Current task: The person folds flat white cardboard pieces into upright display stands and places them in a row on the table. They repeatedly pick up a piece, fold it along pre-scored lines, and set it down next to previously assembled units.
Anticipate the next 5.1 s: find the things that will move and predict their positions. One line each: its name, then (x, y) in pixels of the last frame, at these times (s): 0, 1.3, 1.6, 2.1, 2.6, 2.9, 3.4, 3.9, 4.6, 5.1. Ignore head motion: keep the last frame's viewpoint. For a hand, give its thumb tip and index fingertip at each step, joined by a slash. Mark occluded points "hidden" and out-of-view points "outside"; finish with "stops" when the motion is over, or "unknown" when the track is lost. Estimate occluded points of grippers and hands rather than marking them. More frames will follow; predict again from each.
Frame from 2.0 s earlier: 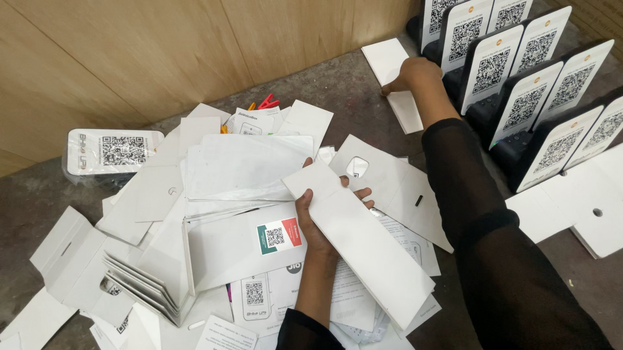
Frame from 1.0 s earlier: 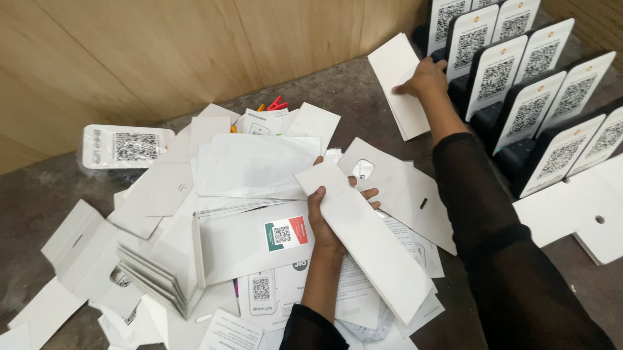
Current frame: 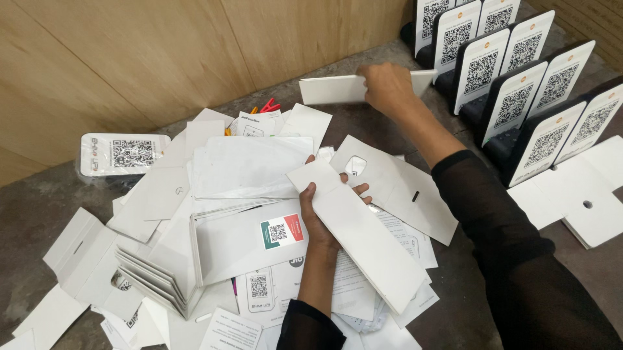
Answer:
thin stack of white cardboard strips: (364, 88) (357, 71) stops
thick stack of white cardboard strips: (359, 233) (359, 236) (357, 233) (357, 232) (359, 232) (359, 232) (359, 231) (362, 224) (367, 184) (372, 81)
flat cardboard blank with cutout: (397, 187) (397, 187) (397, 187) (401, 191) (381, 134) (380, 105) stops
left hand: (311, 187)/(312, 159) (312, 188)/(312, 161) (305, 185)/(309, 159) (307, 187)/(309, 160) (307, 185)/(311, 160) (307, 184)/(311, 159) (308, 183)/(311, 157) (306, 190)/(301, 162) (304, 194)/(285, 173) (310, 185)/(303, 166)
right hand: (373, 89)/(360, 76) (377, 82)/(363, 78) (370, 117)/(364, 104) (375, 219)/(386, 162) (376, 158)/(370, 106) (379, 134)/(344, 103) (385, 119)/(342, 103) (364, 221)/(367, 192) (390, 205)/(365, 181) (388, 91)/(379, 76)

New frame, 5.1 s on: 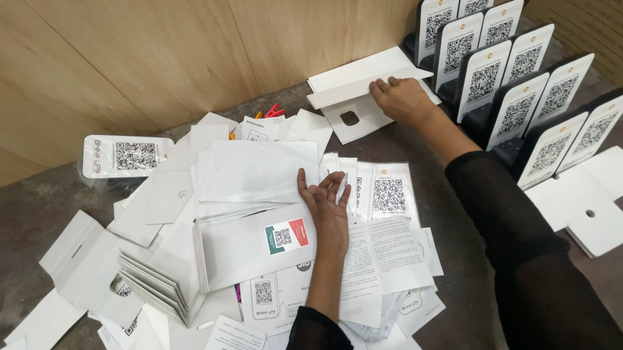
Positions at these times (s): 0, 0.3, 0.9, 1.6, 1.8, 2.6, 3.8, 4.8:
thick stack of white cardboard strips: (370, 87) (363, 75) (359, 75) (355, 83) stops
L-shaped white stand with colored QR sticker: (252, 246) (252, 246) (252, 246) (252, 246) (252, 246) (252, 246) (260, 235) (266, 243)
left hand: (311, 188)/(303, 170) (314, 187)/(303, 170) (316, 187)/(304, 171) (312, 181)/(314, 166) (323, 178)/(324, 166) (257, 338)/(255, 326) (247, 328)/(192, 304) (168, 309)/(121, 289)
right hand: (386, 97)/(377, 82) (380, 84)/(374, 76) (377, 79)/(376, 82) (382, 248)/(364, 230) outside/(358, 335) (357, 349)/(352, 316) (237, 302)/(241, 236) (260, 294)/(246, 280)

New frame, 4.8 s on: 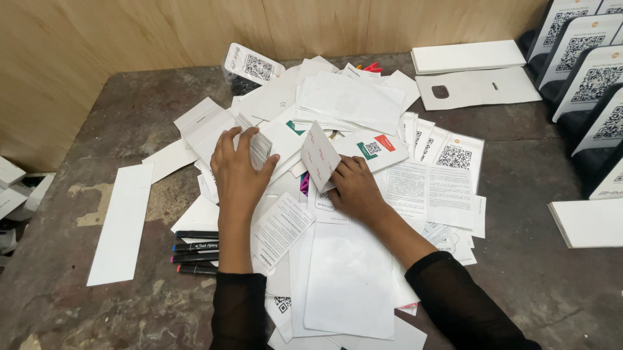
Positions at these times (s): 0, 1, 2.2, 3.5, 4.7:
L-shaped white stand with colored QR sticker: (350, 154) (344, 147) (344, 151) (460, 94) (459, 111)
nested stack of folded white stands: (259, 151) (246, 155) stops
stack of white paper sleeves: (350, 102) (350, 102) (350, 102) (354, 107) (319, 120)
left hand: (277, 161)/(256, 132) (302, 162)/(308, 157) (298, 136)/(333, 143) (388, 149)/(397, 133) (371, 104)/(379, 94)
right hand: (333, 189)/(327, 173) (341, 178)/(332, 164) (375, 162)/(354, 156) (458, 96)/(474, 76) (483, 102)/(445, 107)

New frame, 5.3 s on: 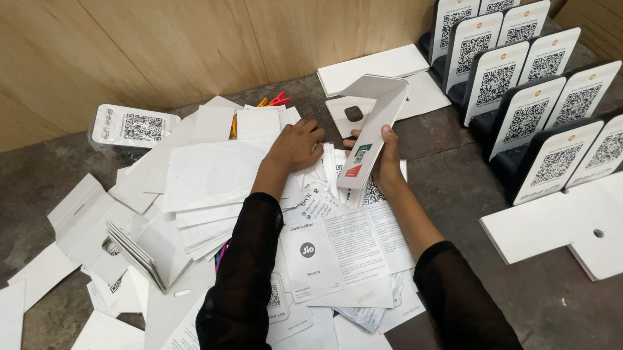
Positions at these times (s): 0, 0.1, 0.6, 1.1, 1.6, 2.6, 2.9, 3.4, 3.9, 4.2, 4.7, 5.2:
L-shaped white stand with colored QR sticker: (374, 132) (374, 132) (356, 81) (313, 79) (307, 85) (300, 86) (298, 86) (300, 89) (296, 89) (294, 88) (291, 95) (291, 95)
unfolded Jio warranty leaflet: (350, 248) (350, 248) (350, 248) (350, 248) (350, 248) (350, 248) (350, 248) (350, 248) (350, 248) (350, 248) (370, 219) (359, 228)
left hand: (319, 147)/(317, 142) (320, 148)/(317, 142) (301, 151)/(297, 153) (293, 121)/(292, 101) (285, 112)/(283, 94) (274, 106)/(271, 97) (277, 105)/(274, 98) (264, 105)/(266, 96) (279, 108)/(272, 101) (275, 114)/(271, 104) (279, 266)/(272, 235) outside/(209, 336)
right hand: (388, 126)/(360, 127) (388, 125)/(362, 125) (350, 77)/(371, 60) (290, 79)/(334, 53) (282, 93)/(317, 55) (279, 105)/(304, 60) (277, 103)/(303, 61) (279, 107)/(304, 62) (280, 112)/(294, 76) (302, 135)/(297, 109) (296, 247)/(283, 218) outside

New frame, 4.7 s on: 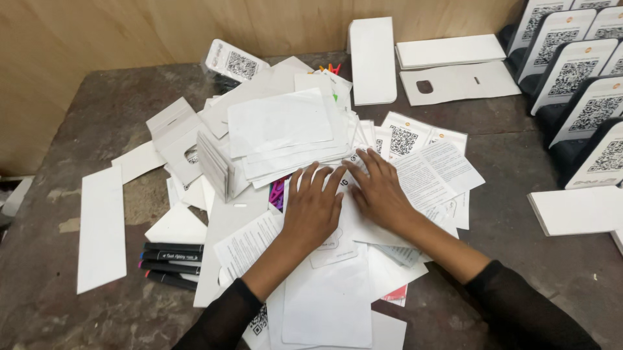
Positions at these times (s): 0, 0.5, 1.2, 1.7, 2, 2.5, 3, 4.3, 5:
creased cardboard blank with cutout: (179, 138) (179, 138) (179, 138) (179, 138) (179, 138) (179, 141) (104, 144) (297, 191) (298, 191)
creased cardboard blank with cutout: (229, 224) (229, 224) (229, 224) (221, 230) (248, 236) (250, 243) (251, 243) (233, 242) (237, 222)
left hand: (340, 195)/(342, 166) (279, 262)/(272, 237) (264, 219)/(257, 199) (239, 206)/(239, 208) (178, 210)/(198, 214) (165, 220)/(186, 213) (165, 218)/(188, 219) (195, 218)/(187, 226) (190, 211)/(210, 212)
right hand: (351, 191)/(346, 164) outside/(276, 343) (284, 318)/(261, 273) (262, 263)/(259, 248) (207, 217)/(195, 211) (177, 191)/(163, 158) (141, 144)/(139, 115) (305, 262)/(280, 228) (304, 260)/(280, 231)

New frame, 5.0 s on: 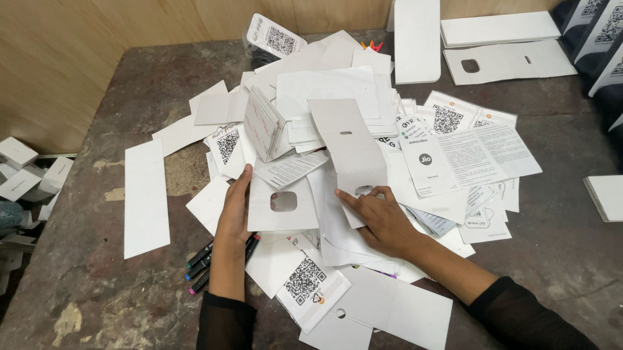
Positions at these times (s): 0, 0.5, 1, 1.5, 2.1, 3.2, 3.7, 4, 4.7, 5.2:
creased cardboard blank with cutout: (351, 156) (355, 154) (412, 104) (384, 147) (364, 132) (403, 122) (378, 120) (370, 124) (480, 120) (531, 58)
creased cardboard blank with cutout: (282, 190) (268, 195) (333, 170) (363, 110) (354, 124) (394, 122) (371, 120) (364, 124) (473, 124) (526, 61)
left hand: (249, 169)/(266, 173) (234, 175)/(230, 188) (316, 157)/(302, 172) (320, 123)/(326, 135) (344, 116)/(351, 114) (390, 132)/(384, 116) (367, 120)/(358, 107) (356, 115)/(353, 107) (392, 127)/(366, 108) (459, 125)/(474, 109)
right hand: (359, 222)/(340, 190) (361, 222)/(342, 190) (408, 189)/(411, 158) (358, 205)/(343, 186) (360, 206)/(331, 192) (439, 137)/(427, 137) (447, 129)/(437, 112) (435, 158)/(404, 155) (497, 134)/(470, 127) (521, 76)/(516, 56)

